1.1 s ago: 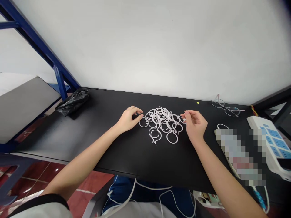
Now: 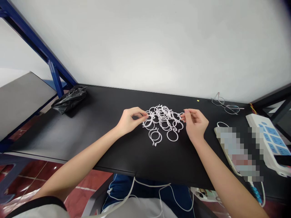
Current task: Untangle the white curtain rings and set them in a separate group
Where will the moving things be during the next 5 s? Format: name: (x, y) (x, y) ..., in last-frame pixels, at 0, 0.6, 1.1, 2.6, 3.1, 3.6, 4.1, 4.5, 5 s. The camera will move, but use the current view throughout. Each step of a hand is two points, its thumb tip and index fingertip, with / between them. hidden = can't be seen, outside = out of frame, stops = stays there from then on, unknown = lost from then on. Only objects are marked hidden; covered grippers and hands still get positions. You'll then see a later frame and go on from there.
white curtain ring: (147, 121) (153, 128) (155, 129) (152, 135) (152, 136) (152, 137) (152, 137) (152, 138) (148, 127)
left hand: (148, 117)/(147, 117) (154, 125)/(156, 125) (153, 124)/(157, 122) (159, 143)/(157, 134) (159, 146)/(157, 135) (159, 145)/(156, 136) (159, 148)/(156, 138) (159, 149)/(157, 139) (154, 128)/(153, 126)
right hand: (186, 110)/(185, 111) (160, 130)/(160, 127) (161, 129)/(161, 126) (163, 140)/(160, 145) (163, 142)/(160, 148) (161, 144)/(160, 150) (161, 144)/(160, 151) (163, 145)/(159, 150) (180, 126)/(175, 134)

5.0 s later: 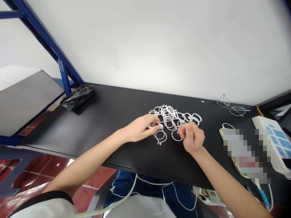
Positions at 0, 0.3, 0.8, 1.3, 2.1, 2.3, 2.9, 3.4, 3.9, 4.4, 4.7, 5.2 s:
white curtain ring: (155, 126) (124, 96) (123, 102) (124, 105) stops
white curtain ring: (155, 125) (155, 125) (155, 125) (155, 125) (155, 125) (155, 125) (156, 124) (155, 123) (159, 125) (161, 131) (161, 131) (164, 124)
left hand: (160, 127)/(159, 125) (129, 96)/(126, 96) (128, 102)/(121, 101) (131, 106)/(122, 104) (156, 123)/(153, 122) (154, 123)/(151, 121) (150, 127)/(147, 124) (150, 124)/(148, 124) (160, 129)/(161, 126) (166, 138)/(165, 130) (166, 139)/(169, 124) (164, 133)/(164, 119)
right hand: (187, 126)/(180, 133) (196, 119)/(188, 126) (187, 121)/(182, 128) (185, 122)/(181, 126) (185, 121)/(181, 125) (185, 122)/(180, 124) (185, 121)/(180, 124) (184, 121)/(180, 123) (165, 135)/(166, 120) (166, 132)/(164, 129) (168, 131)/(166, 128) (175, 128)/(169, 121)

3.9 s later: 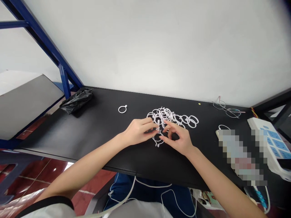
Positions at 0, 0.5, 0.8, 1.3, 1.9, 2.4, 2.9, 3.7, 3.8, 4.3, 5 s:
white curtain ring: (155, 127) (157, 133) (157, 132) (160, 126) (158, 125) (157, 125) stops
left hand: (157, 130)/(159, 128) (163, 140)/(162, 132) (163, 141)/(166, 126) (161, 134)/(161, 121) (160, 133)/(159, 119) stops
right hand: (162, 137)/(163, 122) (163, 133)/(161, 131) (165, 133)/(163, 130) (171, 130)/(166, 123) (170, 129)/(168, 126) (170, 129)/(166, 127) stops

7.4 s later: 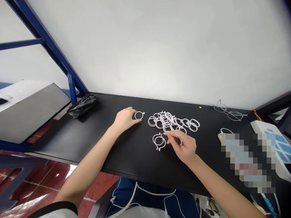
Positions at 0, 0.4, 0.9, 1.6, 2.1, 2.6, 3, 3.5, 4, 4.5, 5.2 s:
white curtain ring: (139, 116) (131, 113) (132, 115) stops
white curtain ring: (160, 142) (160, 142) (160, 142) (160, 142) (160, 142) (160, 141) (160, 139) (161, 136) stops
left hand: (141, 119)/(136, 115) (135, 116)/(129, 114) (136, 118)/(128, 117) (154, 130)/(153, 118) (153, 130)/(152, 122) (154, 130)/(153, 123) (155, 129)/(155, 126) (162, 143)/(163, 130) (164, 147)/(165, 130) (163, 144)/(165, 129) (160, 138)/(163, 130)
right hand: (169, 135)/(166, 134) (169, 135)/(165, 134) (169, 135)/(165, 133) (170, 134)/(165, 132) (163, 137)/(160, 136) (161, 136)/(160, 137) (164, 133)/(161, 135) (165, 132)/(164, 134) (164, 134)/(163, 136) (165, 133)/(163, 134) (167, 138)/(164, 133)

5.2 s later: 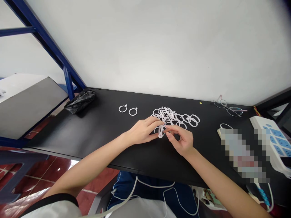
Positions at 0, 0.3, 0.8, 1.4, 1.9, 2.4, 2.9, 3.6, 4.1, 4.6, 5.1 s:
white curtain ring: (161, 130) (160, 129) (159, 126) (158, 125) (158, 125) (157, 126) (157, 126) (158, 126) (156, 128) stops
left hand: (161, 133)/(163, 125) (161, 133)/(163, 123) (160, 129)/(161, 119) (162, 134)/(160, 120) (162, 135)/(158, 119) (162, 134)/(160, 122) (162, 135)/(161, 122) (162, 135)/(162, 124) (163, 136)/(161, 127) (162, 135)/(163, 127) (162, 137)/(160, 130)
right hand: (167, 133)/(164, 128) (165, 136)/(165, 129) (164, 134)/(163, 132) (167, 130)/(164, 128) (167, 130)/(164, 127) (167, 129)/(164, 130) (167, 129)/(166, 133) (166, 130)/(167, 134) (165, 131)/(167, 137) (165, 132)/(167, 138) (165, 133)/(167, 140)

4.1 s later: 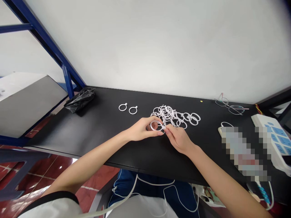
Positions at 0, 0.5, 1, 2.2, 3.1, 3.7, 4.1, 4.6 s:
white curtain ring: (156, 126) (157, 127) (156, 128) (157, 128) (130, 109) (125, 112) (125, 113) hidden
left hand: (163, 135)/(162, 126) (162, 134)/(163, 126) (162, 136)/(161, 128) (162, 135)/(161, 129) (138, 110)/(133, 108) (134, 110)/(126, 107) (134, 111)/(124, 107) (136, 108)/(126, 106)
right hand: (166, 129)/(167, 135) (165, 130)/(167, 136) (165, 131)/(167, 138) (167, 130)/(167, 135) (169, 128)/(166, 129) (168, 128)/(165, 130) stops

